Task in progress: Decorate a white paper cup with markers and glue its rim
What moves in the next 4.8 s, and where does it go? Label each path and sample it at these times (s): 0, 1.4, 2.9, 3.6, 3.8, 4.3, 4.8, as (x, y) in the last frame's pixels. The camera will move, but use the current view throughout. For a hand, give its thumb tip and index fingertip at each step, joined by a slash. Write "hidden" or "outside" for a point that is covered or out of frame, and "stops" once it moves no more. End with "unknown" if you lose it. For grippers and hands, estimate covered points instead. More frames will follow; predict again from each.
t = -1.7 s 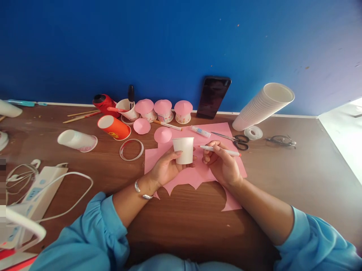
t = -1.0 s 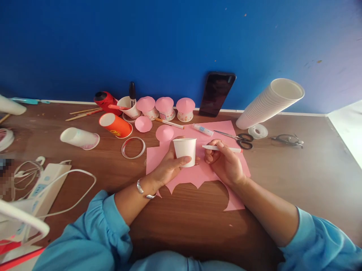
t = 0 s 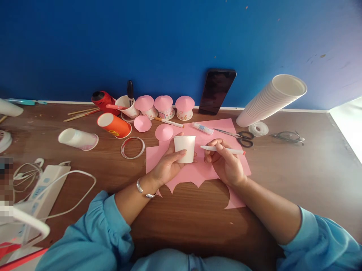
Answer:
white marker with red end: (222, 150) (225, 153) (222, 176) (217, 182) stops
left hand: (186, 149)/(182, 130) (187, 148)/(188, 133) (185, 146)/(187, 138) (185, 143)/(188, 136) stops
right hand: (216, 143)/(211, 149) (215, 147)/(213, 152) (202, 173)/(202, 171) (198, 175)/(197, 175) (198, 173)/(198, 174) stops

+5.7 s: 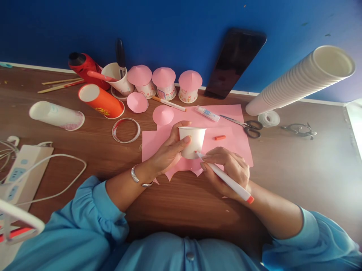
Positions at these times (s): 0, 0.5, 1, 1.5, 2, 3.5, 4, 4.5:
white marker with red end: (224, 177) (223, 181) (229, 175) (230, 176) (230, 176) (229, 181) (232, 176) (227, 180)
left hand: (193, 134)/(192, 120) (191, 133)/(191, 120) (188, 131)/(190, 116) (188, 132)/(191, 117) (188, 132)/(191, 115) (186, 130)/(188, 111) (174, 127)/(189, 114) (183, 128)/(194, 118)
right hand: (203, 160)/(202, 163) (202, 166)/(202, 172) (207, 160)/(206, 164) (207, 160)/(207, 163) (206, 161)/(206, 164) (205, 165)/(205, 170) (208, 162)/(208, 167) (203, 165)/(203, 167)

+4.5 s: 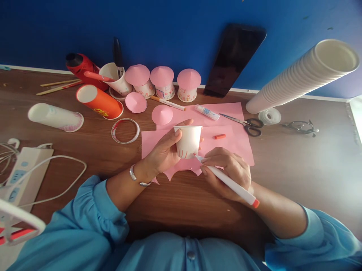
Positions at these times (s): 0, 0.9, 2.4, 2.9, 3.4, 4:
white paper cup: (188, 141) (189, 142) (189, 142) (187, 141) (187, 142) (180, 140)
left hand: (182, 128)/(193, 117) (184, 130)/(195, 118) (183, 129)/(193, 116) (180, 128)/(192, 115) (180, 128)/(192, 116) (170, 130)/(186, 116)

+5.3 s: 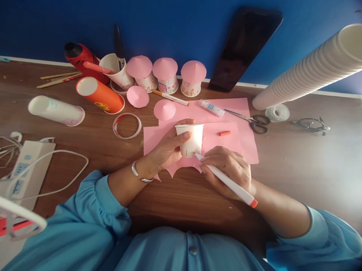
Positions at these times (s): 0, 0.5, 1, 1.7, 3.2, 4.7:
white marker with red end: (225, 179) (225, 179) (232, 180) (228, 177) (228, 179) (233, 180)
left hand: (192, 130)/(194, 123) (193, 132)/(194, 125) (189, 128)/(194, 122) (190, 132)/(196, 120) (186, 127)/(198, 123) (184, 123)/(194, 118)

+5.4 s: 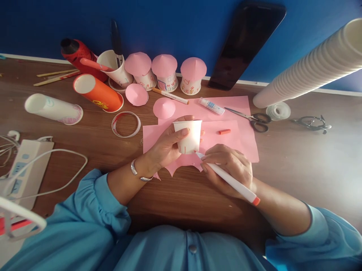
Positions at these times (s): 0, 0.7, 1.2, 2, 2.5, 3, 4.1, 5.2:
white marker with red end: (227, 177) (224, 176) (226, 181) (235, 178) (231, 176) (231, 181) (228, 177) (232, 183)

